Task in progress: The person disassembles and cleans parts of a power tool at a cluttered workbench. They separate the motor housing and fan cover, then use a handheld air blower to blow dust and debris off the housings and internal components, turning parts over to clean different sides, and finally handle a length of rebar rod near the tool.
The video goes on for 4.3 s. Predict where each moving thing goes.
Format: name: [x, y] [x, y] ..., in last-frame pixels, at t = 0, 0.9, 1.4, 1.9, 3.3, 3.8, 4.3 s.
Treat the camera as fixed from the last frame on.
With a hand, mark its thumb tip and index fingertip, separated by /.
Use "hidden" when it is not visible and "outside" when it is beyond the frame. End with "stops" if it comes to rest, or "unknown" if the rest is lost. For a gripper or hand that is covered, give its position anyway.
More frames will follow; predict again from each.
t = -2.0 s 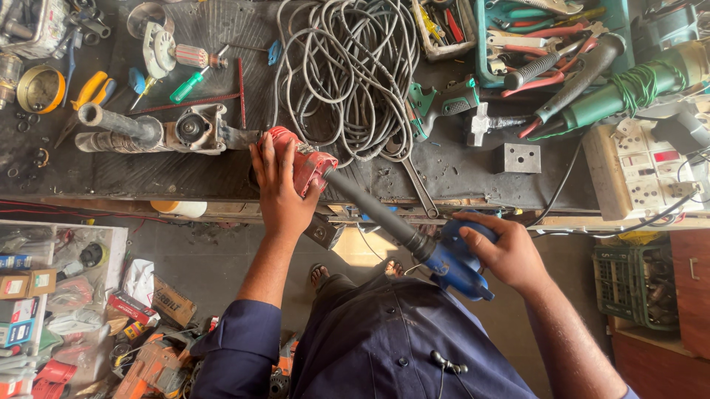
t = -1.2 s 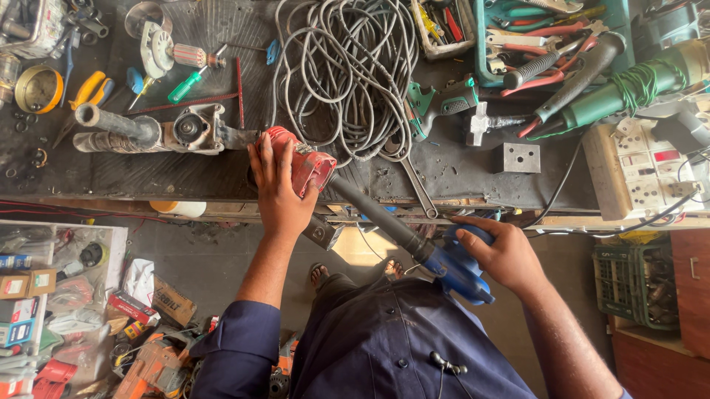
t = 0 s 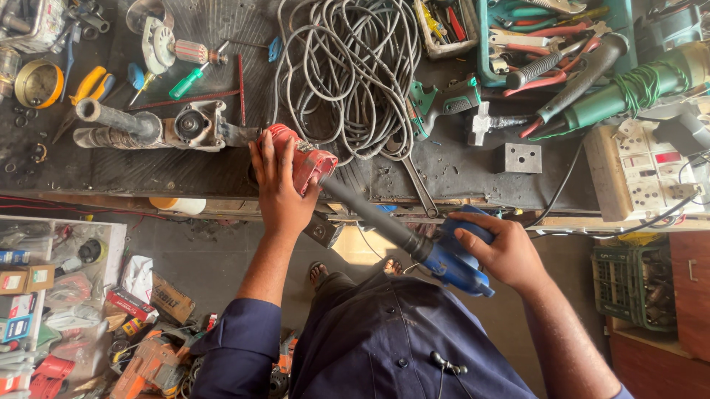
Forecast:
blue air blower with black nozzle: [446, 257] outside outside outside hidden hidden hidden
right hand: [460, 237]/[457, 220] outside outside outside outside/[186, 391] [187, 367]/[183, 359] [306, 239]/[317, 202]

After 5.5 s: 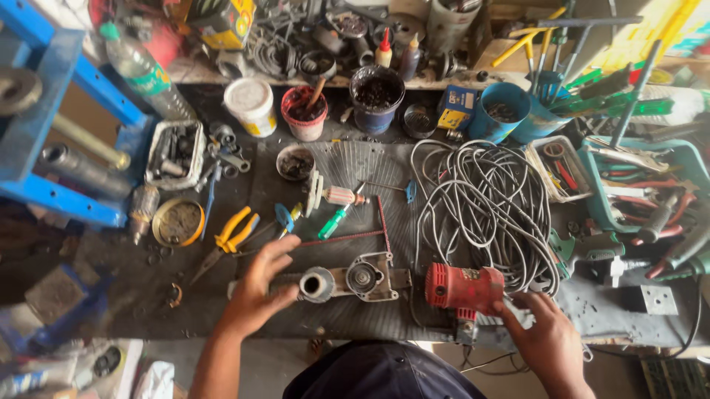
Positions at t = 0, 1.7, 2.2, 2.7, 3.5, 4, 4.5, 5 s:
motor armature with white fan cover: [326, 194] hidden outside [557, 384] [576, 362] [564, 378] [558, 381] [549, 377]
left hand: [304, 291]/[294, 238] [454, 279]/[412, 224] outside/[554, 372] outside/[519, 347] outside/[547, 326] outside/[536, 339] outside/[532, 343] outside/[522, 343]
right hand: [497, 307]/[513, 297] outside unknown

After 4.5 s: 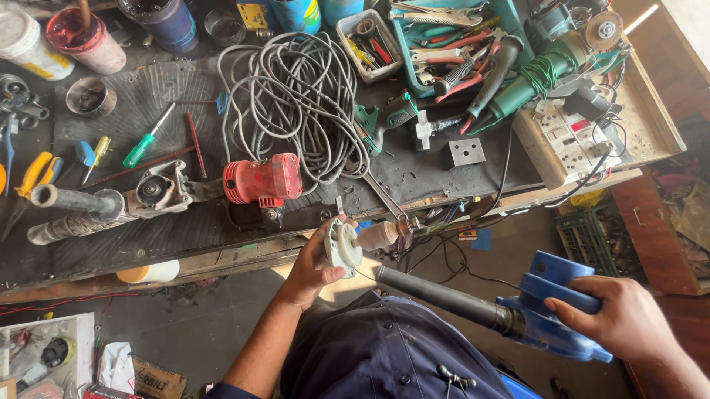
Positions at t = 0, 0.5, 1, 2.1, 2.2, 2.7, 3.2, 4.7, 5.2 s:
blue air blower with black nozzle: [535, 319] [543, 312] [579, 310] [570, 312] [570, 311] [577, 323] [557, 327] [508, 321] [512, 323]
motor armature with white fan cover: [357, 242] [356, 243] [351, 248] [350, 249] [350, 250] [347, 266] [350, 269] [339, 236] [347, 250]
left hand: [339, 272]/[343, 217] [340, 276]/[339, 221] [337, 283]/[334, 226] [337, 282]/[333, 228] [337, 283]/[333, 229] [327, 297]/[338, 236] [333, 303]/[336, 243] [316, 257]/[330, 229] [324, 277]/[335, 231]
right hand: [545, 302]/[570, 295] [552, 297]/[576, 293] [598, 295]/[616, 292] [585, 298]/[604, 296] [588, 298]/[607, 295] [597, 310]/[612, 303] [570, 314]/[592, 305] [522, 312]/[538, 306] [523, 311]/[541, 305]

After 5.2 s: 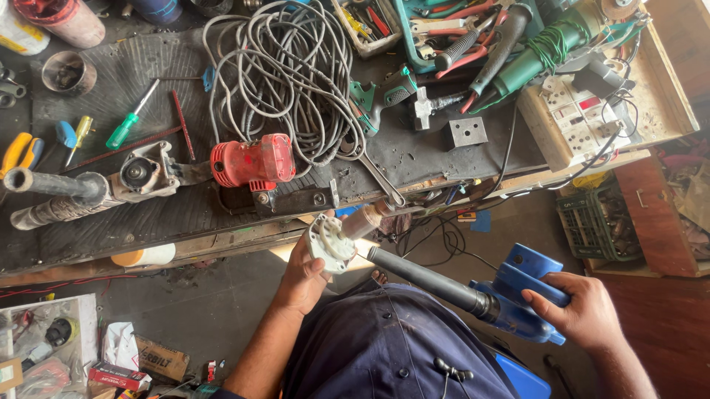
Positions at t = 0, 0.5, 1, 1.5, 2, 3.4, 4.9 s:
blue air blower with black nozzle: [510, 306] [507, 304] [480, 287] [385, 277] [305, 294] [226, 304] [235, 340]
motor armature with white fan cover: [343, 234] [336, 240] [286, 253] outside [61, 338] outside outside
left hand: [320, 262]/[331, 214] [315, 271]/[320, 218] [259, 283]/[274, 230] outside [27, 336]/[78, 330] outside outside
right hand: [522, 294]/[541, 288] [519, 291]/[537, 284] [496, 271]/[502, 263] [378, 268]/[391, 250] [300, 274]/[323, 270] [223, 291]/[248, 283] [236, 327]/[262, 327]

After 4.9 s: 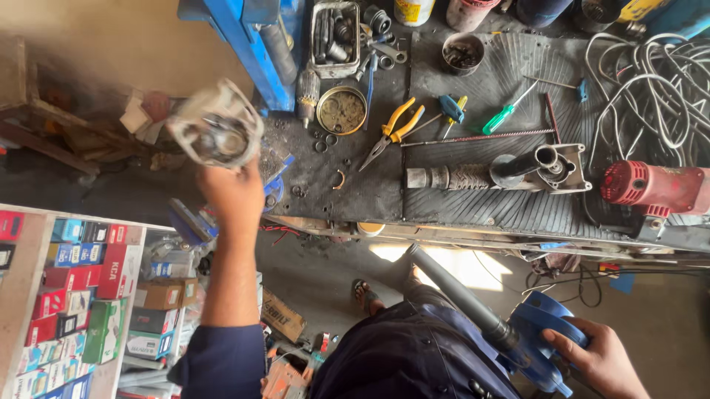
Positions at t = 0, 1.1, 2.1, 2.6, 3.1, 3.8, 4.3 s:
blue air blower with black nozzle: [526, 341] [525, 338] [516, 331] [508, 321] [507, 315] [518, 324] [524, 325]
motor armature with white fan cover: [219, 130] [249, 154] [341, 262] [333, 261] [340, 255] [339, 246] [340, 237]
left hand: [255, 146]/[240, 136] [275, 168]/[272, 151] [339, 280]/[328, 242] [346, 258]/[349, 247] [349, 256]/[357, 248] [361, 255]/[355, 242] [357, 258]/[353, 226]
right hand: [546, 332]/[556, 338] [545, 326]/[551, 328] [518, 320]/[540, 313] [508, 311]/[530, 301] [519, 306]/[533, 293] [525, 314]/[547, 309] [538, 316]/[556, 307]

